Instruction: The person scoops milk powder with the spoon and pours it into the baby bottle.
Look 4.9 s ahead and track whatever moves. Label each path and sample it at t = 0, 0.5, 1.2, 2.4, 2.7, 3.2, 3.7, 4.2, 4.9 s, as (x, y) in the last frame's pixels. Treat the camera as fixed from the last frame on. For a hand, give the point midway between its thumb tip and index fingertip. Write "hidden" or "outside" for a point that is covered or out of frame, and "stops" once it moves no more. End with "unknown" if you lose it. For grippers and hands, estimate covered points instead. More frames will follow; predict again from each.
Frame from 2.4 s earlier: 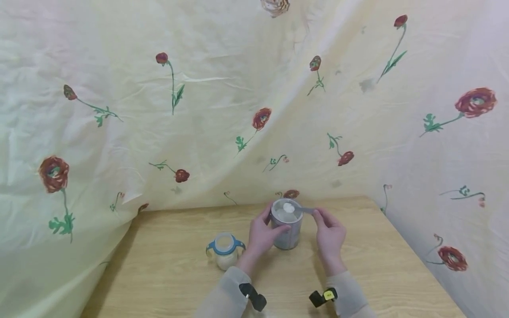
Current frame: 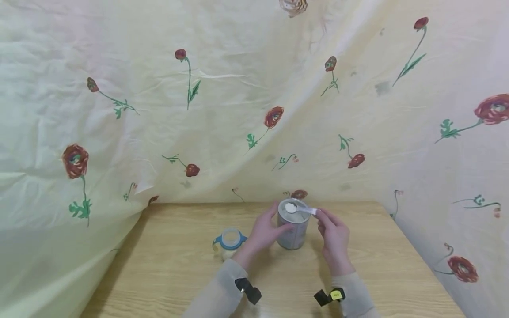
metal measuring spoon: (302, 209) (300, 206) (290, 208) (269, 216) (261, 221) (254, 225) (247, 230) (245, 232) (242, 235)
left hand: (294, 212) (262, 207) (229, 224) (236, 237) stops
right hand: (326, 209) (325, 208) (314, 211) (292, 220) (284, 223) (276, 226) (270, 229) (268, 231) (261, 238)

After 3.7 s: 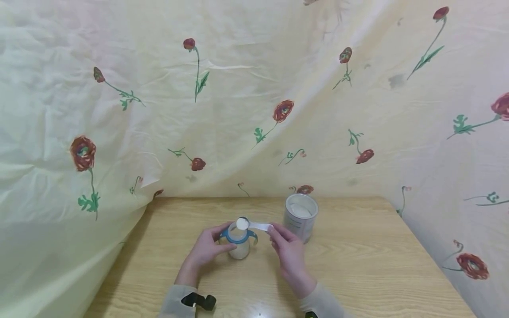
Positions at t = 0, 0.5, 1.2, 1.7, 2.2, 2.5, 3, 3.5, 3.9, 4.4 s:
right hand: (278, 225) (276, 227) (270, 235) (264, 240) (268, 237) (266, 240) (268, 236) (271, 232) (277, 227) unknown

